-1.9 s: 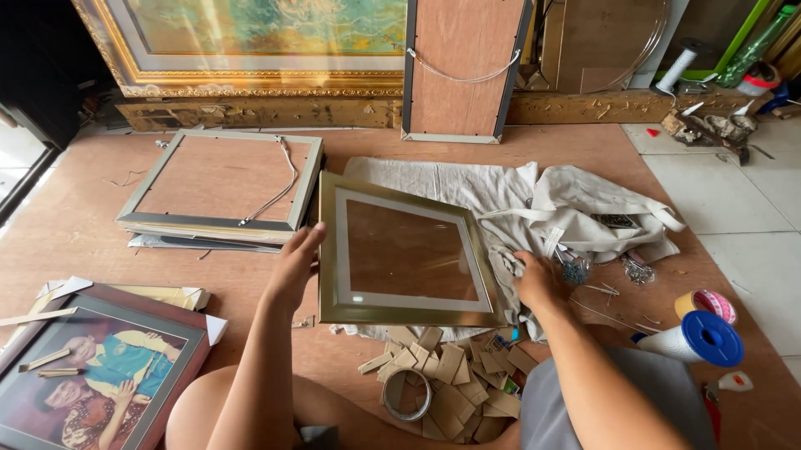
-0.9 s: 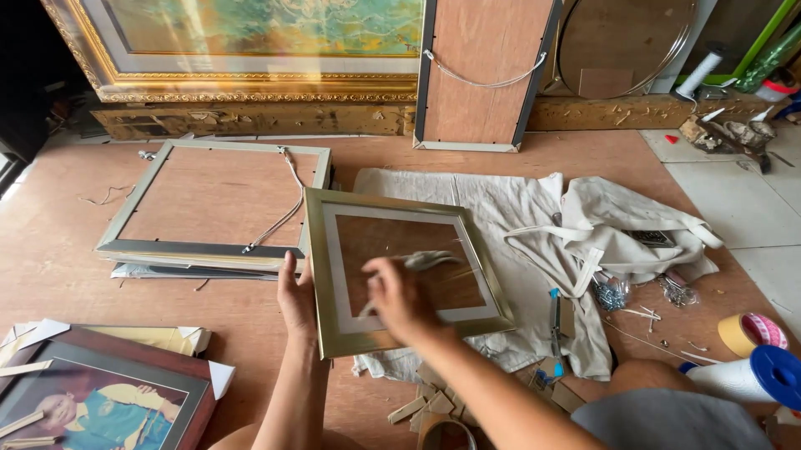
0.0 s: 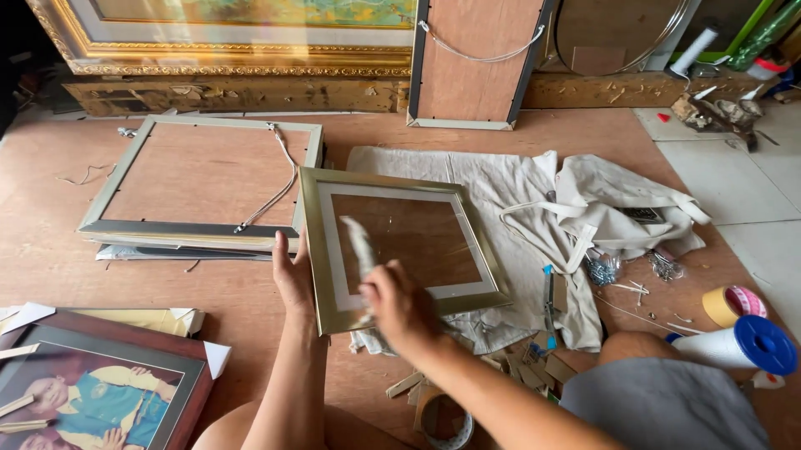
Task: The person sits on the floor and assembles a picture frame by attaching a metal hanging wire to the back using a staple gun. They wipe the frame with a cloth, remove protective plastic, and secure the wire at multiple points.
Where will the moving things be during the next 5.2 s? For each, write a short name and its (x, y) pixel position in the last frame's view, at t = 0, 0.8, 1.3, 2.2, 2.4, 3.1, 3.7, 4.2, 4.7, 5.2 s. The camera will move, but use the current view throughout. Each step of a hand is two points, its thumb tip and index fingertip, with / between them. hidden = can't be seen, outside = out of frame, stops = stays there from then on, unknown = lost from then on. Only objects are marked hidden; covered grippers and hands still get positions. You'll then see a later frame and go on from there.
gold picture frame with white mat: (400, 246) (405, 244) (394, 241) (391, 241) (386, 234) (398, 244) (416, 242) (420, 240) (430, 244) (503, 200)
small off-white wiping rag: (364, 260) (369, 273) (437, 277) (344, 224) (392, 238) (490, 292) (400, 187) (460, 207) (518, 239) (599, 145)
left hand: (281, 232)/(316, 212) (281, 222)/(319, 215) (272, 216)/(304, 192) (277, 212)/(303, 189) (287, 207)/(303, 182) (321, 215)/(306, 202) (343, 230)/(320, 181) (342, 232)/(325, 183) (353, 226)/(330, 179) (406, 297)/(402, 284)
right hand: (364, 290)/(367, 287) (380, 298)/(373, 290) (415, 262)/(424, 237) (291, 182)/(310, 155) (347, 181)/(370, 161) (471, 252)/(486, 233) (401, 141)/(398, 129) (441, 123)/(441, 162) (561, 167)/(536, 189) (665, 3)/(606, 59)

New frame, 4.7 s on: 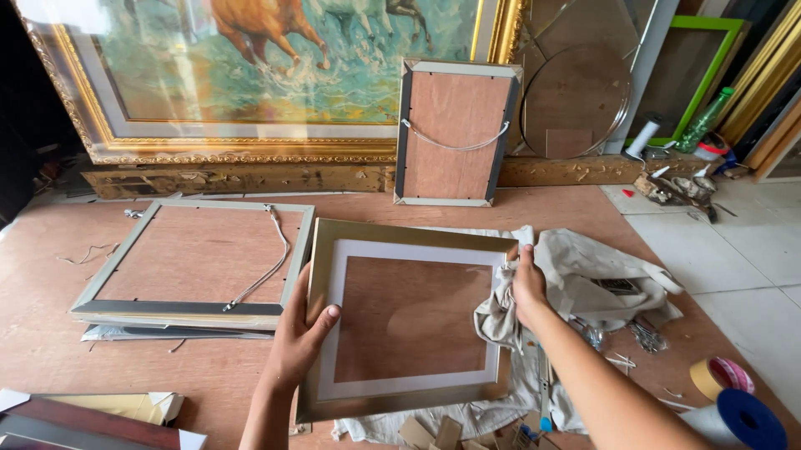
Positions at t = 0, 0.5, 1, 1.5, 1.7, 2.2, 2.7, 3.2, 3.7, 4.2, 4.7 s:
gold picture frame with white mat: (411, 320) (470, 280) (500, 350) (490, 338) (476, 329) (473, 352) (488, 360) (434, 393) (402, 367) (372, 329) (403, 335)
small off-white wiping rag: (498, 312) (553, 234) (488, 280) (524, 279) (566, 272) (538, 312) (561, 324) (463, 305) (443, 323) (495, 306) (464, 336)
left hand: (334, 306)/(315, 261) (385, 376)/(382, 361) (496, 265)/(444, 217) (421, 219)/(417, 241) (385, 224)/(392, 245) (326, 289)/(349, 304) (327, 323)/(312, 296) (455, 241)/(412, 280) (381, 247)/(360, 288) (300, 234)/(304, 273) (403, 265)/(390, 240)
right hand: (531, 244)/(510, 264) (577, 130)/(542, 165) (479, 197)/(492, 233) (516, 208)/(514, 224) (566, 209)/(560, 226) (616, 230)/(571, 249) (634, 196)/(573, 234) (495, 160)/(443, 202) (466, 226)/(432, 246) (510, 267)/(491, 281) (511, 276)/(491, 287)

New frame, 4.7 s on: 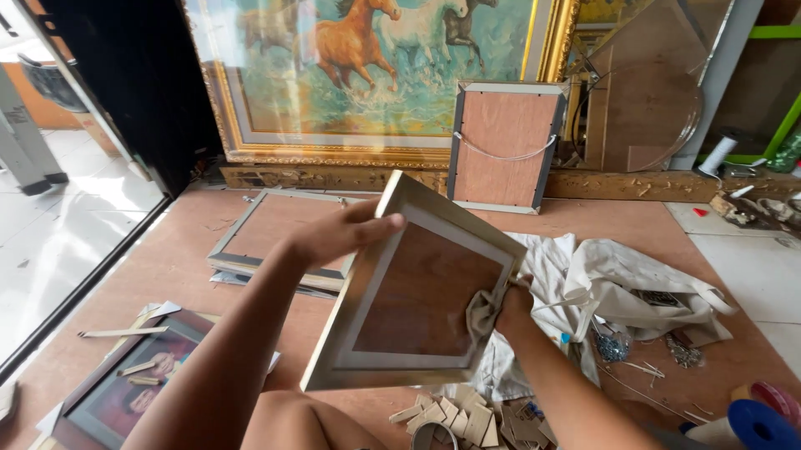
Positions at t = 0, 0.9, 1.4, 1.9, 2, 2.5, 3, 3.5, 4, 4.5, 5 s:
gold picture frame with white mat: (419, 290) (420, 303) (413, 285) (415, 287) (415, 288) (407, 284) (417, 292) (416, 289) (402, 278) (409, 284) (412, 288)
small off-white wiping rag: (483, 312) (434, 317) (462, 281) (392, 303) (393, 290) (491, 305) (392, 273) (383, 298) (438, 275) (443, 307) (451, 310)
left hand: (400, 214)/(404, 206) (343, 255)/(365, 251) (345, 246)/(370, 238) (333, 247)/(366, 239) (328, 251)/(357, 243) (329, 246)/(361, 236) (328, 256)/(359, 247) (326, 261)/(359, 250) (327, 240)/(355, 235) (352, 248)/(355, 243) (369, 258)/(361, 250)
right hand: (527, 264)/(514, 276) (441, 291)/(440, 274) (435, 269)/(446, 260) (334, 314)/(356, 283) (341, 285)/(362, 261) (458, 294)/(481, 290) (337, 264)/(353, 246) (327, 307)/(337, 279) (395, 256)/(414, 244) (406, 292)/(413, 288) (435, 322)/(436, 300)

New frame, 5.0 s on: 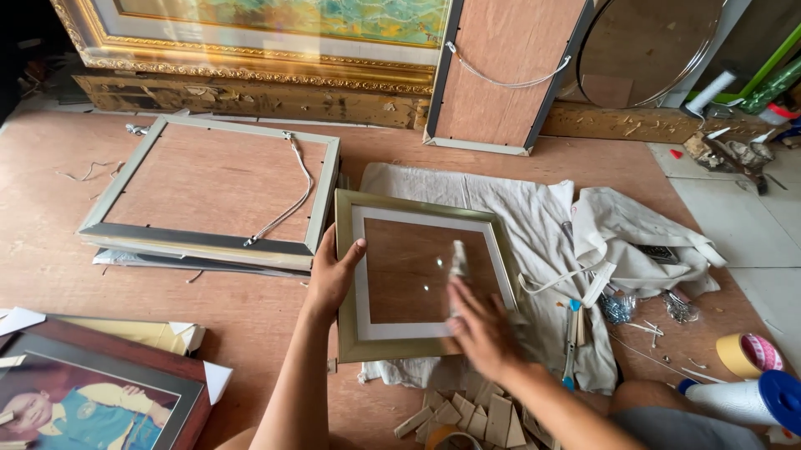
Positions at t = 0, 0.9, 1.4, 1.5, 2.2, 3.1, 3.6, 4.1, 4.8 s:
gold picture frame with white mat: (423, 275) (453, 285) (422, 322) (439, 342) (483, 385) (468, 375) (454, 365) (456, 364) (472, 381)
small off-white wiping rag: (466, 294) (608, 318) stops
folded cardboard corner piece: hidden hidden hidden hidden hidden hidden (531, 365) (669, 226) (626, 296)
left hand: (362, 239)/(341, 220) (316, 265)/(309, 248) (512, 292)/(499, 245) (585, 281)/(553, 231) (607, 321)/(548, 320) (601, 314)/(548, 310) (573, 302)/(521, 300) (615, 340)/(580, 307) (619, 316)/(597, 311)
right hand: (453, 316)/(449, 285) (589, 259)/(576, 246) (567, 296)/(544, 276) (568, 300)/(535, 285) (527, 386)/(524, 390) (510, 401)/(506, 392) (550, 358)/(544, 350) (691, 227)/(668, 239) (633, 304)/(628, 288)

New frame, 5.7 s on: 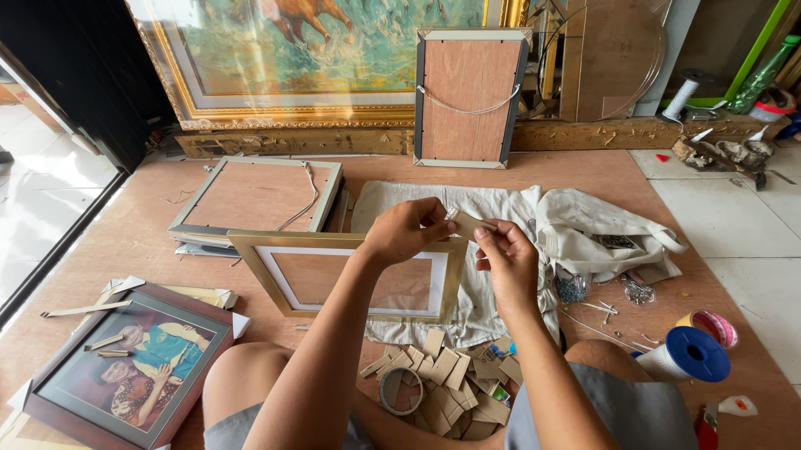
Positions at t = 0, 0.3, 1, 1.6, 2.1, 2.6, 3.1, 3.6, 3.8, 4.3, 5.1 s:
folded cardboard corner piece: (467, 225) (469, 225) (464, 231) (460, 240) (465, 236) (460, 238) (464, 233) (464, 234) (464, 234) (458, 235) (457, 221)
left hand: (449, 229)/(443, 230) (452, 228)/(446, 231) (455, 230)/(448, 229) (454, 238)/(447, 241) (455, 234)/(451, 229) (453, 246)/(449, 227) (453, 240)/(446, 230) (456, 238)/(444, 230) (455, 237)/(445, 228) (456, 239)/(448, 232) (457, 229)/(451, 226)
right hand: (479, 230)/(483, 223) (483, 229)/(491, 216) (466, 240)/(473, 230) (466, 241)/(467, 247) (468, 250)/(471, 255) (471, 249)/(488, 239) (472, 243)/(491, 241) (444, 272)/(484, 241) (439, 273)/(479, 239) (460, 244)/(460, 233) (514, 331)/(509, 331)

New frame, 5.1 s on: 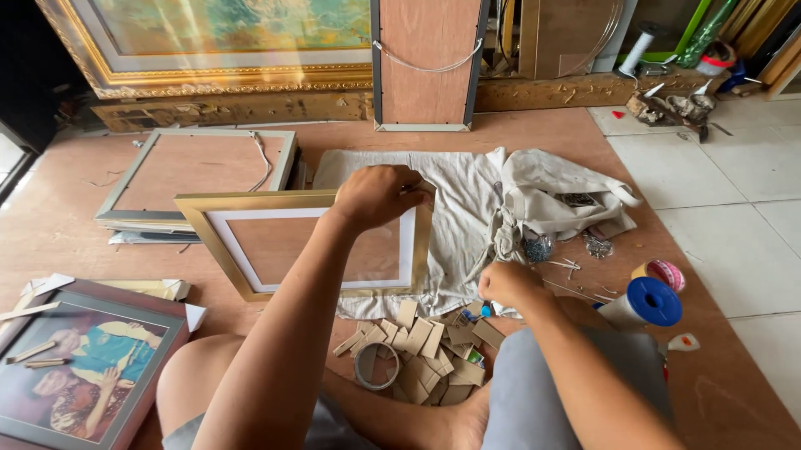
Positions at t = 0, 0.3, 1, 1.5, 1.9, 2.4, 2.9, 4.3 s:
gold picture frame with white mat: (313, 245) (310, 244) (307, 242) (311, 246) (302, 262) (288, 309) (293, 319) (284, 301)
folded cardboard corner piece: (423, 188) (424, 187) (424, 188) (424, 196) (427, 236) (435, 311) (439, 332) (424, 310)
blue and metal stapler: (486, 304) (487, 298) (493, 245) (484, 252) (478, 239) (452, 289) (439, 310) (451, 286)
left hand: (424, 196)/(417, 193) (423, 195)/(417, 188) (422, 196)/(418, 186) (423, 200)/(420, 192) (428, 244)/(426, 229) (417, 314)/(425, 301) (416, 332)/(428, 320) (417, 320)/(418, 301)
right hand: (485, 296)/(480, 296) (485, 291)/(483, 287) (503, 244)/(494, 247) (484, 233)/(466, 242) (471, 241)/(465, 227) (458, 303)/(431, 269) (449, 340)/(428, 296) (440, 321)/(426, 267)

